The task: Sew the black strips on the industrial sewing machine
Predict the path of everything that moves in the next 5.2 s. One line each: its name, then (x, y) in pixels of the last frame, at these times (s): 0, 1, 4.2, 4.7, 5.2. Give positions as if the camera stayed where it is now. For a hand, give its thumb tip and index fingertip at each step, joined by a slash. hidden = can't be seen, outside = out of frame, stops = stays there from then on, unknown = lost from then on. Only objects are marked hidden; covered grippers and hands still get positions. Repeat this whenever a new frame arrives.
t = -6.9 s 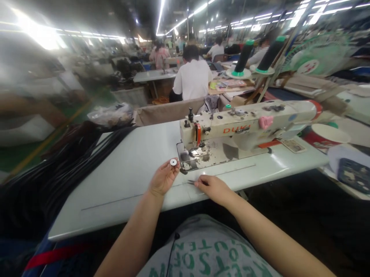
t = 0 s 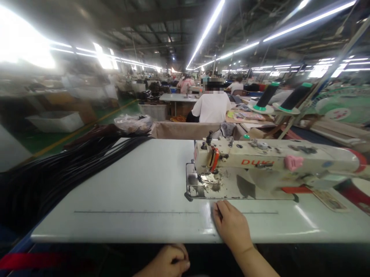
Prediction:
long black strip: hidden hidden (187, 155) (184, 153) (177, 157)
left hand: (193, 271)/outside (197, 166)/(196, 158) (184, 178)/(183, 179) (179, 173)/(178, 175) unknown

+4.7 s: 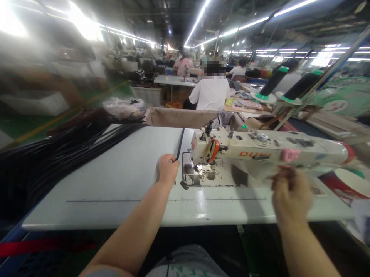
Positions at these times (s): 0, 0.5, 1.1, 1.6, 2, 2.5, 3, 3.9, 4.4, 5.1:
pink-handled thread snips: hidden (197, 179) (190, 170) (188, 191) (185, 194) (184, 196) (182, 198) (189, 202) (186, 202) (190, 202)
long black strip: (181, 142) (174, 147) (164, 152) (171, 166) (176, 171) (175, 172) (177, 172) (180, 173) stops
right hand: (283, 169)/(283, 165) (199, 185)/(202, 186) (192, 177)/(193, 176) (192, 190)/(190, 197) (184, 193)/(188, 205) (185, 196)/(188, 206) (186, 199)/(188, 209) (184, 202)/(179, 202) (186, 207)/(186, 212) (184, 203)/(179, 201)

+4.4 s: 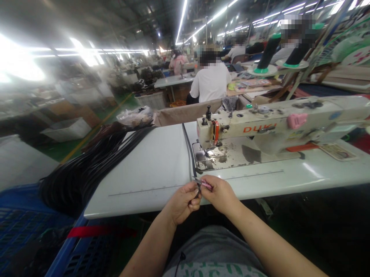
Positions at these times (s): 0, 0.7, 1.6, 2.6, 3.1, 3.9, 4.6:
pink-handled thread snips: (202, 183) (206, 182) (211, 179) (214, 182) (224, 197) hidden hidden
long black strip: (192, 158) (192, 158) (190, 157) (193, 159) (197, 149) (199, 145) (198, 138)
left hand: (202, 189)/(202, 187) (201, 188)/(203, 180) (197, 184)/(197, 173) (200, 182)/(198, 175) (214, 184)/(217, 173) (208, 172)/(202, 156) (206, 167)/(205, 157)
right hand: (203, 187)/(204, 191) (200, 184)/(196, 183) (207, 180)/(210, 183) (214, 182)/(210, 185) (220, 183)/(207, 179) (219, 174)/(209, 170) (215, 171)/(208, 168)

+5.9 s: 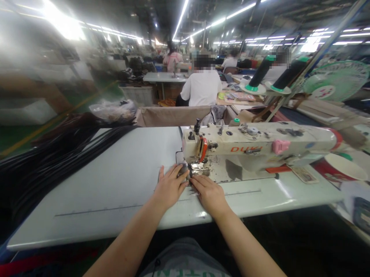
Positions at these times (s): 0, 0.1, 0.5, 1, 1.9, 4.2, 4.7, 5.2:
pink-handled thread snips: hidden hidden hidden (196, 190) hidden (202, 199) (201, 196) (203, 191)
left hand: (185, 181)/(189, 171) (185, 181)/(189, 172) (185, 180)/(188, 170) (184, 177)/(186, 170) (217, 236)/(221, 228) unknown
right hand: (197, 186)/(190, 179) (199, 187)/(190, 180) (199, 187)/(191, 181) (196, 185)/(193, 183) (225, 262)/(224, 261) (198, 196)/(196, 186) (198, 195)/(195, 185) (201, 195)/(199, 182)

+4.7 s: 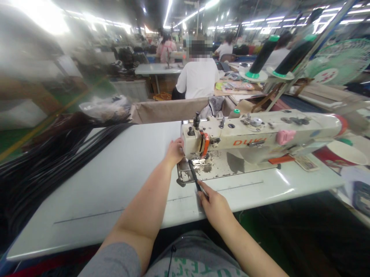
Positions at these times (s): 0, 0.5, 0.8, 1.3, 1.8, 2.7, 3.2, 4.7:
pink-handled thread snips: (204, 192) (206, 186) (203, 189) (175, 189) (156, 187) (159, 194) (157, 200) (177, 197)
long black strip: (182, 131) (176, 132) (160, 137) (130, 156) (107, 182) (119, 186) (125, 186) (125, 195)
left hand: (189, 148)/(190, 142) (182, 141)/(180, 141) (165, 138)/(164, 142) (143, 164)/(140, 164) (126, 192)/(126, 190) (143, 205)/(143, 191) (153, 216)/(155, 201) (148, 223)/(152, 204)
right hand: (201, 191)/(197, 180) (204, 191)/(201, 178) (201, 190)/(198, 186) (173, 189)/(172, 196) (153, 183)/(154, 192) (156, 200)/(161, 203) (160, 204)/(160, 206) (173, 197)/(178, 201)

